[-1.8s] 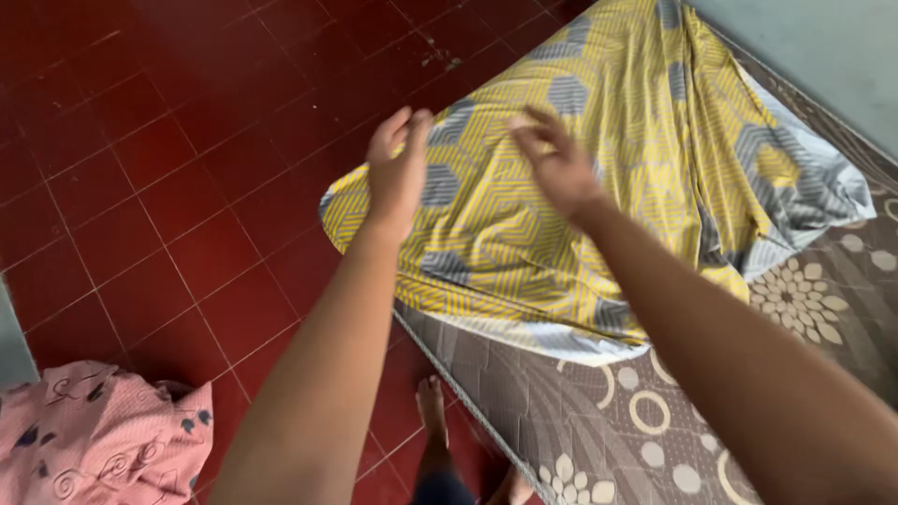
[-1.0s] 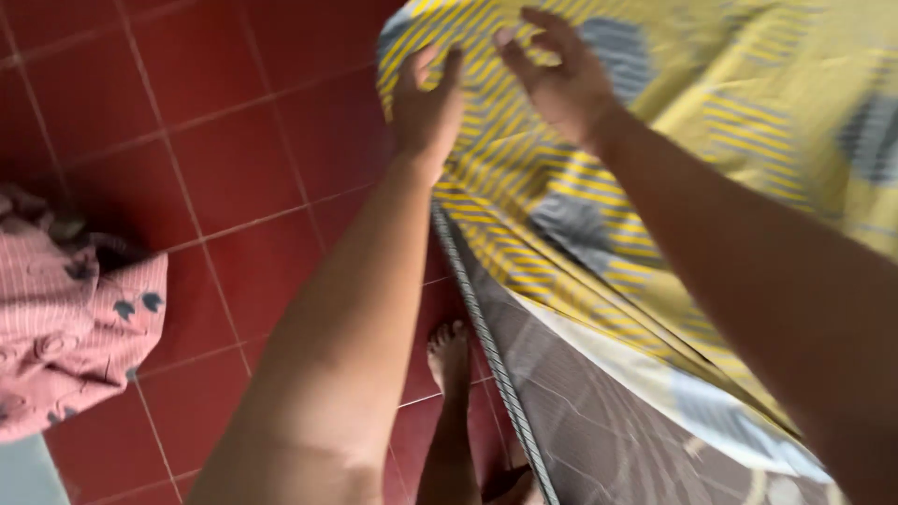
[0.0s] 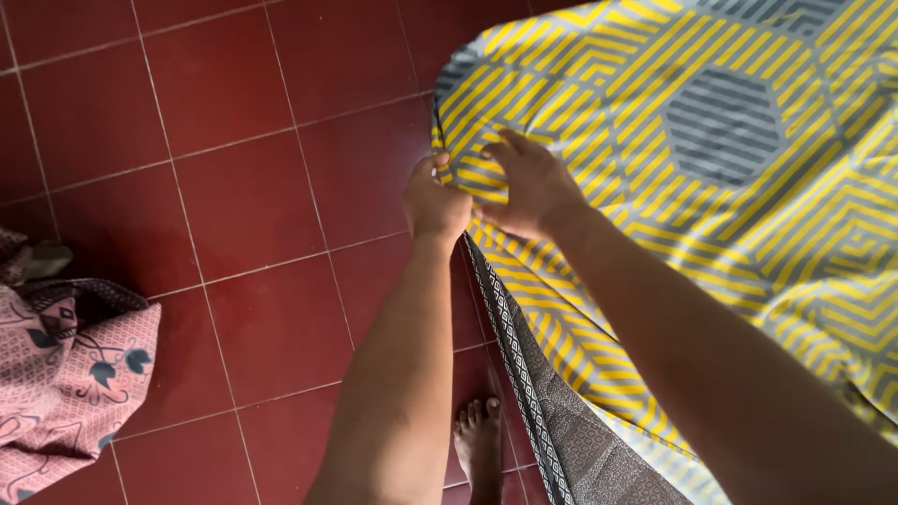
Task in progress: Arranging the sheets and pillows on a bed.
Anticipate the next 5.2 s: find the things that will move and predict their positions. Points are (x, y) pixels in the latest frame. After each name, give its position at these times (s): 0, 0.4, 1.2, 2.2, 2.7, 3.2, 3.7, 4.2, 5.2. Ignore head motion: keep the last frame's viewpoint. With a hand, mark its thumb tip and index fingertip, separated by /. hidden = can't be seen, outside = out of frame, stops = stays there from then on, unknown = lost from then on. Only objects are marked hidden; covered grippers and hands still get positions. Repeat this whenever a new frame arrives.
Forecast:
yellow and grey patterned fitted sheet: (716, 210) (746, 239) outside (859, 233) (819, 224) (875, 211) (701, 246) (640, 260) (776, 245)
left hand: (454, 188)/(444, 157) (398, 256)/(379, 214) (373, 163)/(367, 119) (396, 226)/(397, 206) (430, 292)/(409, 264) (414, 226)/(381, 205) (424, 187)/(422, 163) (367, 254)/(360, 250) (482, 333)/(455, 311)
right hand: (477, 210)/(485, 144) (430, 313)/(427, 202) (533, 208)/(554, 97) (531, 190)/(519, 175) (501, 223)/(517, 163) (527, 172)/(539, 118) (515, 117)/(518, 94) (518, 110)/(533, 110) (537, 317)/(564, 193)

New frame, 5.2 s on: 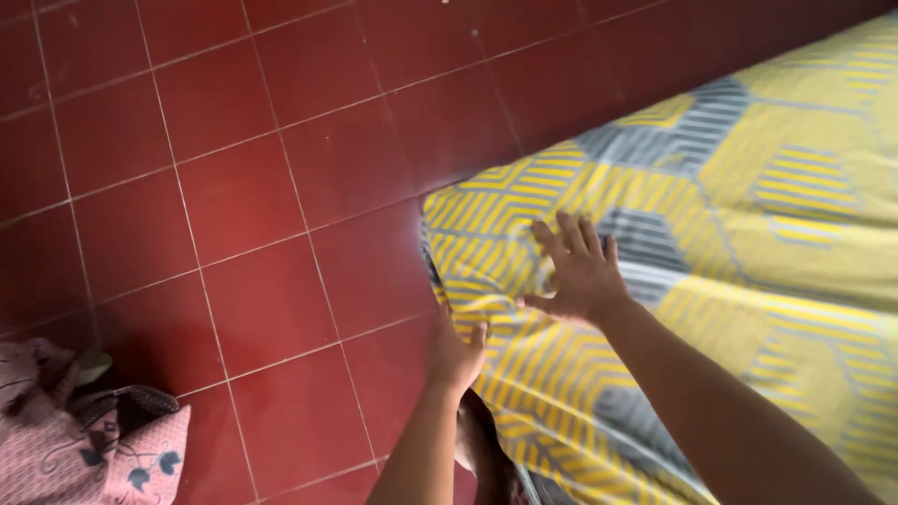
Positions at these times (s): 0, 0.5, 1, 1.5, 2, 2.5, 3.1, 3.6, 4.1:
yellow and grey patterned fitted sheet: (716, 281) (894, 414) (894, 414) (894, 414) (838, 430) outside outside outside outside
left hand: (480, 319)/(462, 307) (648, 378)/(592, 326) outside/(886, 502) outside outside outside outside outside outside
right hand: (519, 303)/(540, 220) (693, 401)/(741, 321) outside outside outside outside outside outside unknown

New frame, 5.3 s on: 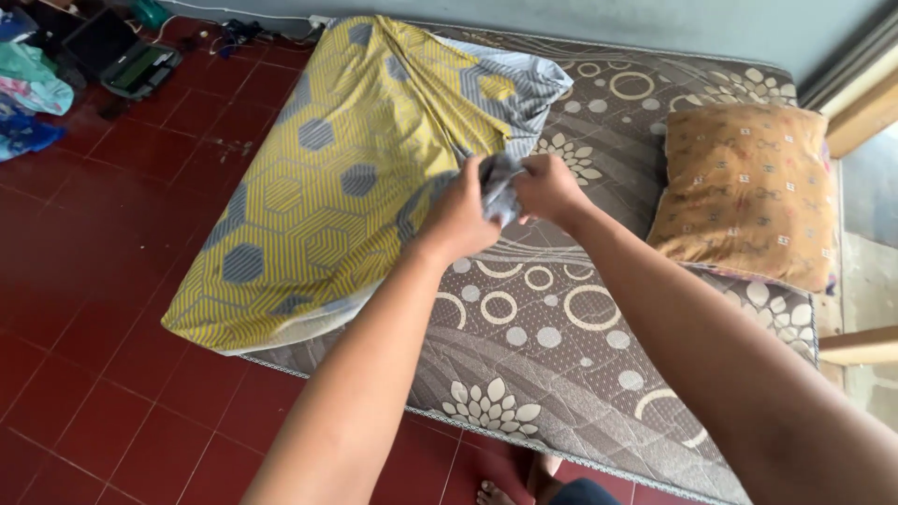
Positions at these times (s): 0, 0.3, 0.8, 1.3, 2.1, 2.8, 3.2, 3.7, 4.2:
yellow and grey patterned fitted sheet: (372, 189) (382, 190) (388, 196) (422, 210) (528, 221) (586, 260) (563, 295) (540, 314) (604, 322)
left hand: (501, 215)/(489, 169) (501, 188)/(499, 181) (505, 207)/(480, 229) (589, 206)/(594, 195) (624, 301)/(602, 285) (813, 234)/(841, 209) (710, 263)/(713, 252) (745, 359)/(765, 337) (841, 427)/(824, 395)
right hand: (517, 183)/(508, 194) (540, 190)/(544, 183) (568, 196)/(566, 187) (617, 205)/(641, 165) (858, 188)/(864, 187) (862, 237)/(868, 224) (845, 292)/(874, 271) outside (881, 411)/(882, 392)

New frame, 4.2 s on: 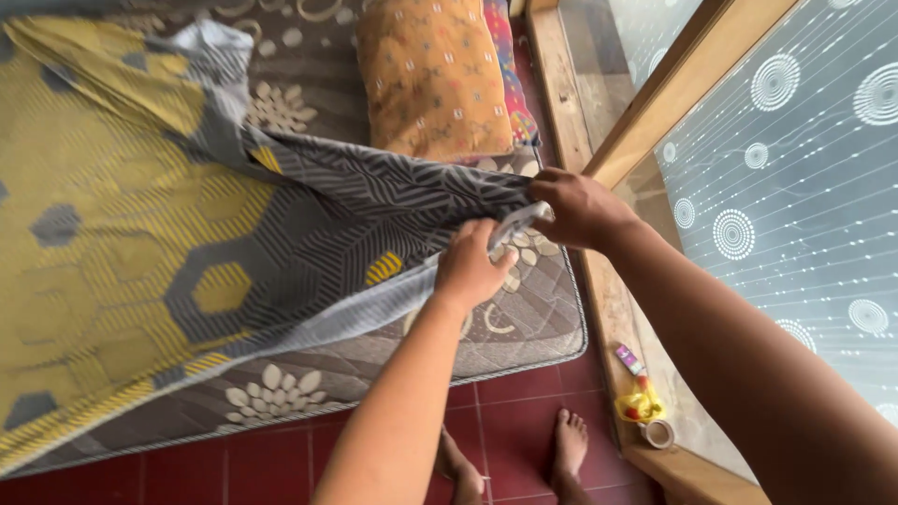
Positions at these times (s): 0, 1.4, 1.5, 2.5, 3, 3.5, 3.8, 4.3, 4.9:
yellow and grey patterned fitted sheet: (182, 245) (392, 289) (392, 289) (432, 311) (440, 299) (431, 287) (409, 280) (145, 223) (145, 223)
left hand: (514, 254)/(496, 229) (563, 336)/(560, 333) (564, 340)/(562, 336) (559, 343)/(561, 344) (557, 347)/(559, 347) (558, 349)/(557, 350) (571, 381)/(559, 366) (557, 185)/(531, 164) outside
right hand: (535, 223)/(534, 204) (578, 325)/(585, 304) (579, 328)/(586, 304) (592, 341)/(584, 307) (586, 322)/(587, 303) (581, 323)/(578, 300) (592, 320)/(586, 306) (608, 185)/(624, 149) outside

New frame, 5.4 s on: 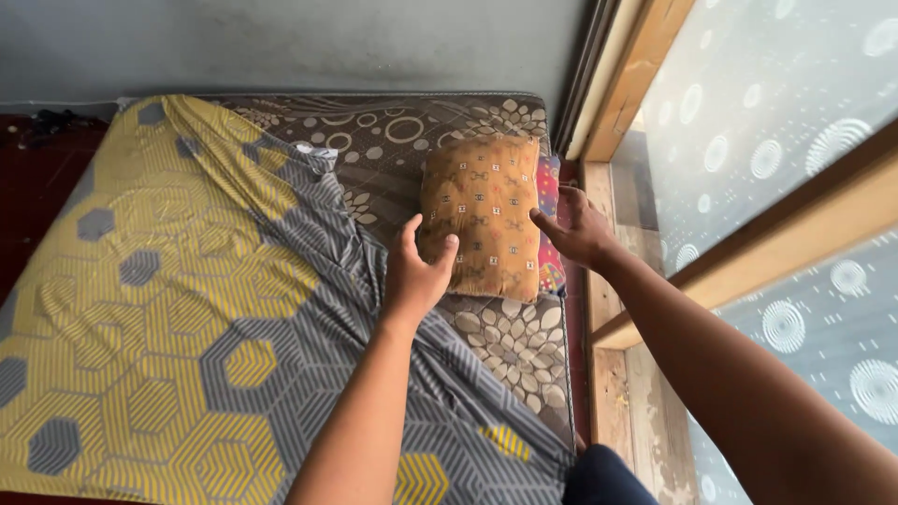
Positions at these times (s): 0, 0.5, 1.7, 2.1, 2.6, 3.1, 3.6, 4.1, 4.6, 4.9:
brown patterned pillow: (480, 215) (480, 215) (430, 176) (353, 203) (183, 232) outside outside outside outside (1, 299)
left hand: (453, 237)/(417, 213) (464, 234)/(436, 226) (385, 128)/(379, 133) (211, 169)/(254, 184) outside outside outside outside outside outside
right hand: (532, 215)/(565, 187) (515, 219)/(538, 208) (465, 116)/(460, 76) (392, 70)/(367, 8) (245, 120)/(223, 69) (60, 132)/(35, 67) outside outside outside (26, 266)/(23, 227)

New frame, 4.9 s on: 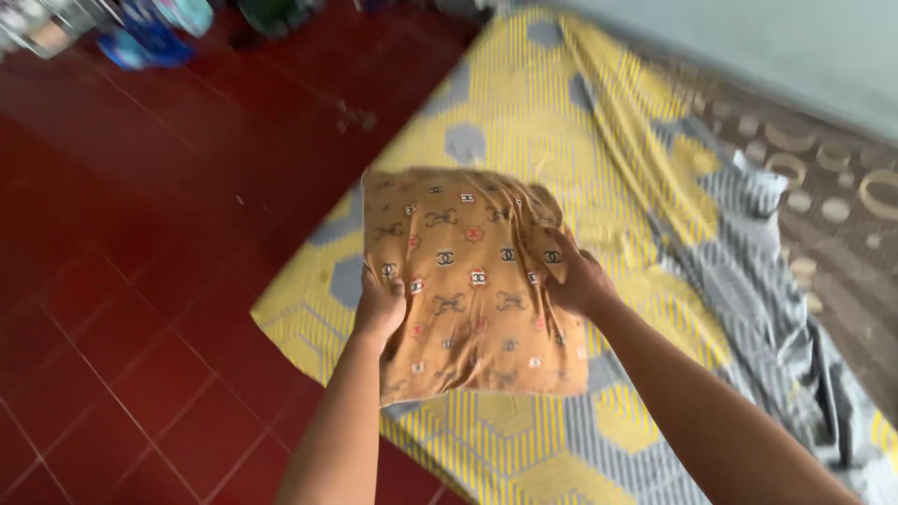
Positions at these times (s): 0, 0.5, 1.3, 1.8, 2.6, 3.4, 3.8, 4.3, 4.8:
brown patterned pillow: (473, 283) (491, 267) stops
left hand: (400, 273)/(370, 260) (462, 280)/(428, 253) outside unknown
right hand: (541, 276)/(546, 226) (517, 290)/(540, 254) outside unknown

